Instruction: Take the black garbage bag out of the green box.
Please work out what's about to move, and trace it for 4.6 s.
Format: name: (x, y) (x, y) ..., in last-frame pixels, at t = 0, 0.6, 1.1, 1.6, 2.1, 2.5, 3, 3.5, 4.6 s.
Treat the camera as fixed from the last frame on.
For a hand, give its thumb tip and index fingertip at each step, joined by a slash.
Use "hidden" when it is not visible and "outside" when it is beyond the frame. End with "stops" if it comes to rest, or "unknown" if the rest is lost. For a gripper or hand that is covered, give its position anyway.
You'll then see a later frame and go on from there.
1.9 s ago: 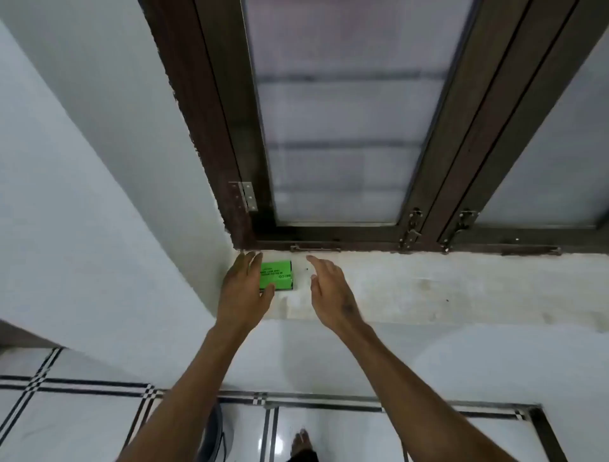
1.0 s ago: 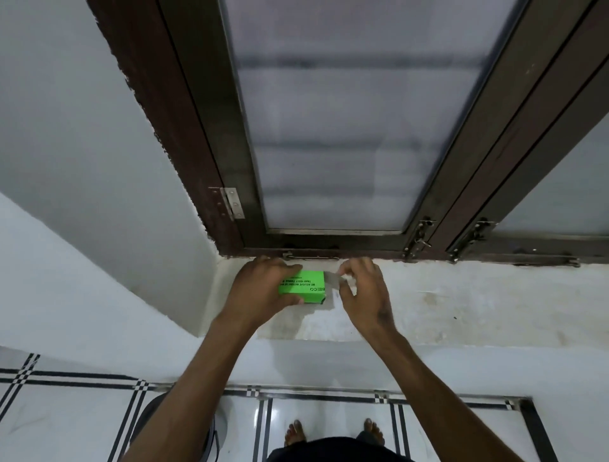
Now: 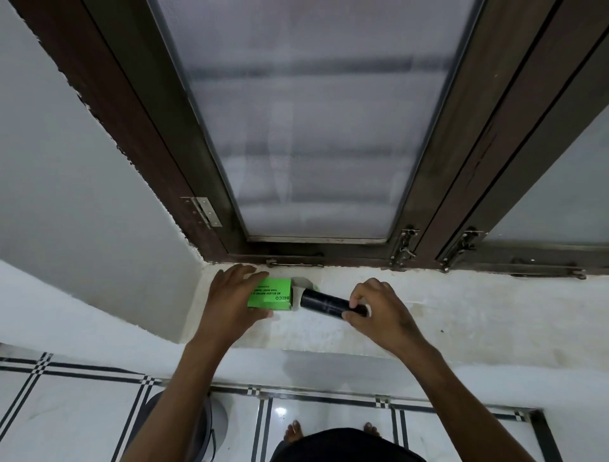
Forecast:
roll of black garbage bags: (332, 305) (347, 318) (350, 301) (371, 308) (377, 316) (361, 312) (381, 309) (376, 312) (358, 294)
black garbage bag: hidden hidden (421, 292) (476, 312) (509, 323) (472, 317) (519, 317) (516, 317) (522, 313)
left hand: (271, 317)/(266, 277) (340, 307)/(353, 316) (370, 287)/(371, 291) (393, 299)/(387, 298) (398, 300)/(400, 307) (375, 294)/(378, 300) (388, 291)/(397, 296) (378, 294)/(391, 303) (359, 287)/(354, 269)
right hand: (346, 311)/(352, 305) (357, 316)/(360, 328) (469, 291)/(464, 296) (577, 306)/(593, 291) (408, 298)/(420, 311) (450, 296)/(473, 303) (406, 308)/(399, 275) (400, 301)/(405, 306) (432, 285)/(439, 263)

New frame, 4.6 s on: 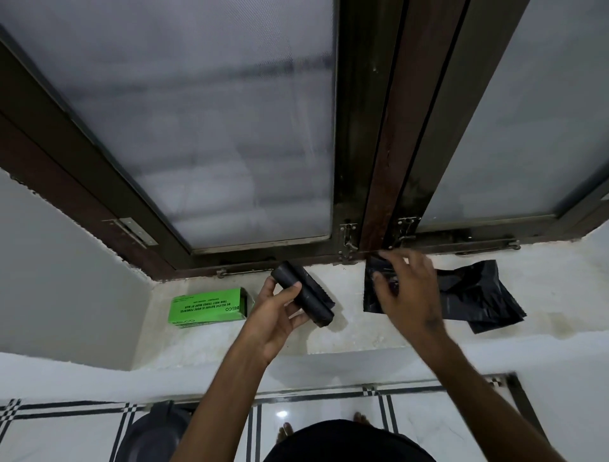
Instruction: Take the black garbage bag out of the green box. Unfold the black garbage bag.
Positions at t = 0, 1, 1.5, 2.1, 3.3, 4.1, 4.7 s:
green cardboard box: (207, 307) (212, 307) (227, 311) (227, 310) (181, 310) (174, 316) (174, 316)
roll of black garbage bags: (304, 294) (282, 309) hidden hidden hidden hidden hidden
black garbage bag: (445, 292) (415, 295) (415, 295) (415, 295) (415, 295) (440, 290) (448, 311)
left hand: (303, 287)/(299, 269) (219, 324)/(207, 288) (229, 327)/(222, 292) (231, 322)/(219, 291) (180, 330)/(168, 298) (397, 325)/(398, 301) (408, 353)/(408, 338)
right hand: (373, 275)/(380, 252) (298, 317)/(295, 304) (262, 316)/(258, 304) (259, 310)/(262, 306) (222, 313)/(212, 297) (513, 294)/(523, 292) (524, 318)/(522, 314)

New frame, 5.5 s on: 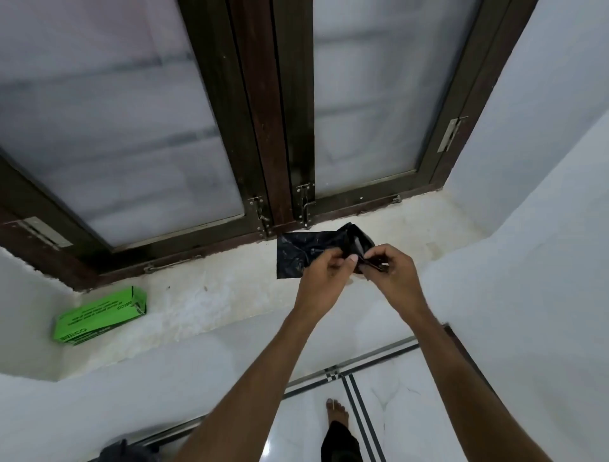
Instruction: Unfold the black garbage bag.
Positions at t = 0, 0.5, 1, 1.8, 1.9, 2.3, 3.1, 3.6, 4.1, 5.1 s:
black garbage bag: (322, 250) (301, 369) outside hidden hidden hidden hidden hidden hidden outside
left hand: (355, 257)/(349, 256) (267, 360)/(267, 355) outside outside outside unknown
right hand: (361, 267)/(363, 259) (366, 337)/(378, 321) outside outside outside unknown

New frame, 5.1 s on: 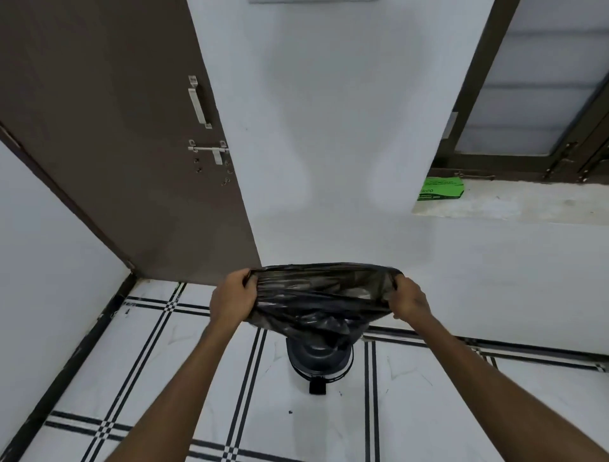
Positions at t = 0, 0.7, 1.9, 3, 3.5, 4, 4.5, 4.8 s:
black garbage bag: (322, 299) (326, 290) (352, 282) (316, 316) (299, 331) (295, 348) stops
left hand: (252, 274)/(258, 282) (237, 278)/(249, 277) (271, 274)/(280, 262) (227, 321)/(238, 313) (227, 330)/(232, 327) (213, 331)/(219, 325) (222, 337)/(239, 327) (243, 336)/(246, 337)
right hand: (390, 294)/(389, 288) (394, 294)/(398, 288) (420, 279)/(412, 267) (376, 303)/(363, 293) (374, 325)/(358, 310) (362, 338)/(355, 337) (365, 346)/(351, 346) (356, 350)/(344, 346)

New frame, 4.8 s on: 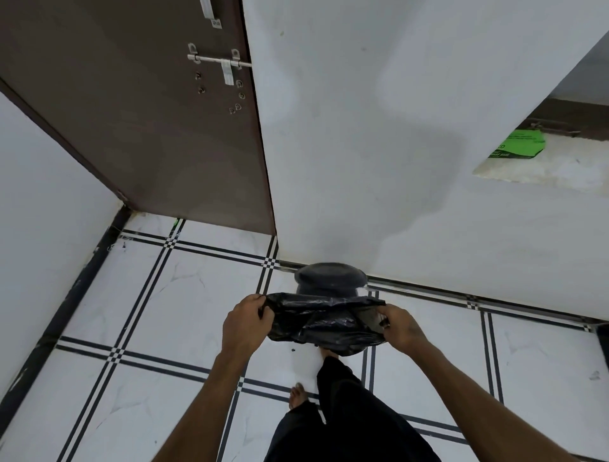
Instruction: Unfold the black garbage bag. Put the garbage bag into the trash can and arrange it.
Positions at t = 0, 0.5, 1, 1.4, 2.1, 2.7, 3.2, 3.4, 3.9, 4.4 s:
black garbage bag: (326, 321) (336, 290) (333, 289) (328, 300) (328, 283) (327, 290) (327, 293) stops
left hand: (266, 307)/(268, 306) (288, 289)/(291, 278) (294, 296)/(296, 281) (298, 295)/(301, 293) (296, 275)/(299, 268) (293, 297)/(297, 292) (298, 295)/(297, 300) (296, 303)/(297, 299) (297, 303)/(298, 311) (297, 321)/(294, 318)
right hand: (389, 327)/(374, 320) (379, 294)/(368, 284) (364, 293)/(362, 281) (355, 305)/(351, 295) (357, 280)/(351, 270) (363, 308)/(357, 295) (362, 317)/(361, 316) (358, 323)/(355, 322) (352, 321)/(355, 322) (355, 328)/(353, 319)

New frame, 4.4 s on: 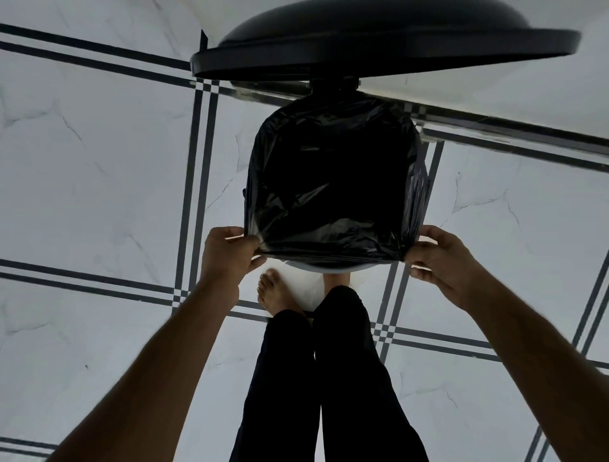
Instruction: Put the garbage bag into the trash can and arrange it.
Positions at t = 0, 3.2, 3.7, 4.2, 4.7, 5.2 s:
black garbage bag: (333, 179) (337, 181) (345, 176) (344, 181) (337, 183) (336, 184)
left hand: (255, 244)/(249, 234) (254, 229)/(265, 228) (256, 230)/(270, 226) (250, 223)/(269, 223) (253, 226)/(276, 233) (249, 231)/(279, 235)
right hand: (404, 260)/(400, 235) (316, 187)/(315, 180) (333, 191)/(325, 170) (335, 192)/(334, 185) (369, 201)/(361, 178) (428, 217)/(398, 227)

